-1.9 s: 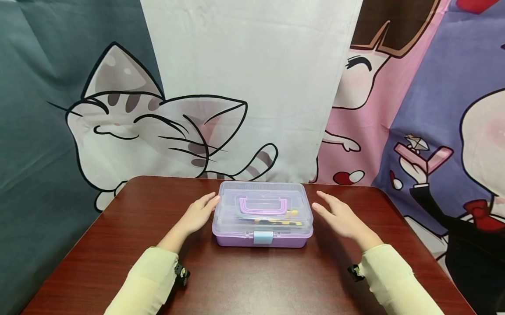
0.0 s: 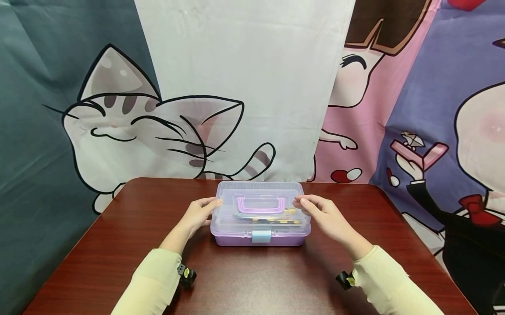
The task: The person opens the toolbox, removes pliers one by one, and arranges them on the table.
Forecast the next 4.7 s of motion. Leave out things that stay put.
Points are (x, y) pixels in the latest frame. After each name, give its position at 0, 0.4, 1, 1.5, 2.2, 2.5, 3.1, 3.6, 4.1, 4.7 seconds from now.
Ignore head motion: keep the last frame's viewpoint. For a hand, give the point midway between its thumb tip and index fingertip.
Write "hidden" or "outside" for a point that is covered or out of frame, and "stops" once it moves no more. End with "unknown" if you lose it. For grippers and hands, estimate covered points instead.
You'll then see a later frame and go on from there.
right hand: (297, 201) (291, 209) (278, 224) (272, 235) (268, 242) (268, 242) (265, 240) (263, 239) (267, 239) (266, 245)

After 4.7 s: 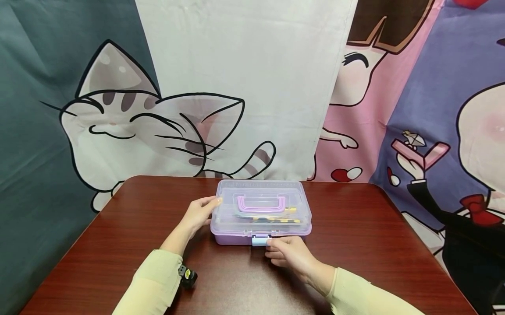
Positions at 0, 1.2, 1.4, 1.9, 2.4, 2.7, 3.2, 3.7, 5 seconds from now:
left hand: (217, 198) (218, 198) (218, 199) (217, 199) (217, 198) (217, 198) (216, 201) (221, 212) (221, 204)
right hand: (266, 244) (268, 250) (268, 250) (269, 251) (269, 252) (270, 251) (275, 242) (300, 217) (303, 209)

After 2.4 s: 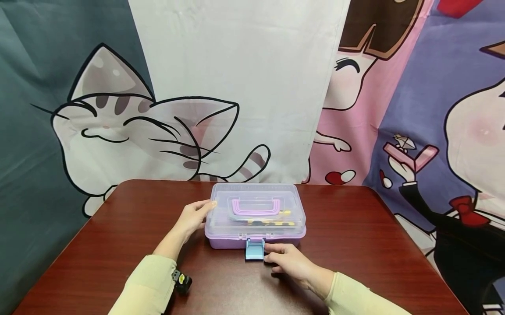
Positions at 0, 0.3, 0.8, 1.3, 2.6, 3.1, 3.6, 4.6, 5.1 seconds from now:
left hand: (212, 202) (212, 201) (211, 204) (215, 215) (215, 207) (213, 204) (211, 196) (210, 187) (211, 181)
right hand: (264, 255) (265, 254) (270, 245) (294, 219) (297, 211) (296, 204) (301, 196) (301, 191) (301, 185)

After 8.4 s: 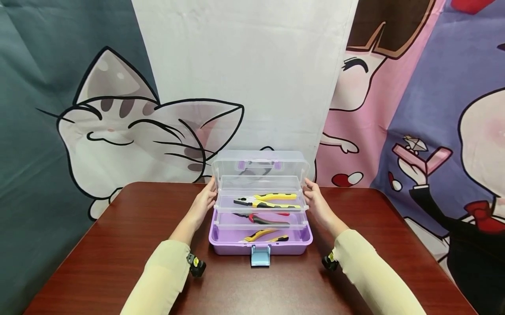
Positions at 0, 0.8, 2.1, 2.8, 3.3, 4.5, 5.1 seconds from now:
right hand: (306, 187) (308, 186) (306, 183) (303, 182) (302, 185) (298, 189) (297, 191)

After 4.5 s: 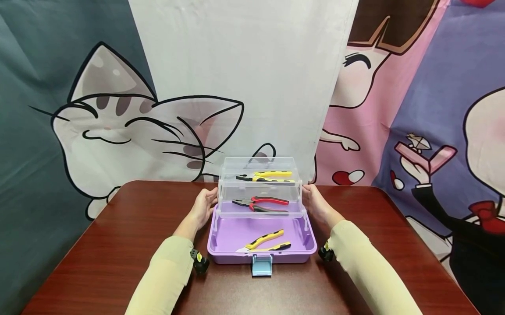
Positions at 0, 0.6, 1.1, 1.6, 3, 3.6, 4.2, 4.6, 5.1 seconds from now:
left hand: (213, 191) (214, 193) (215, 197) (214, 200) (214, 224) stops
right hand: (299, 188) (297, 190) (296, 188) (296, 188) (293, 180) (281, 184) (279, 180) (279, 180) (275, 178)

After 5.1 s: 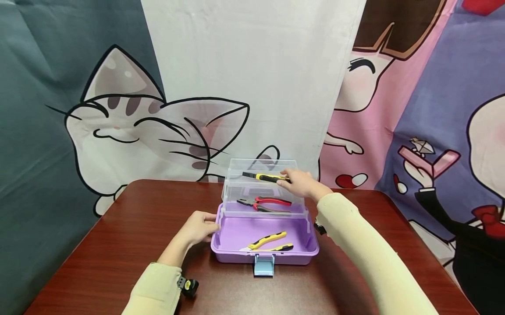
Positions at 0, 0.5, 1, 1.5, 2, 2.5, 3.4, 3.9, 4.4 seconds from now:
yellow and black combination pliers: (268, 178) (270, 178) (274, 178) (276, 178) (282, 176) (291, 180) (300, 187) (308, 191) (315, 194)
right hand: (279, 178) (281, 178) (286, 184) (285, 183) (291, 184) (298, 190) (309, 196) (314, 202) (321, 206)

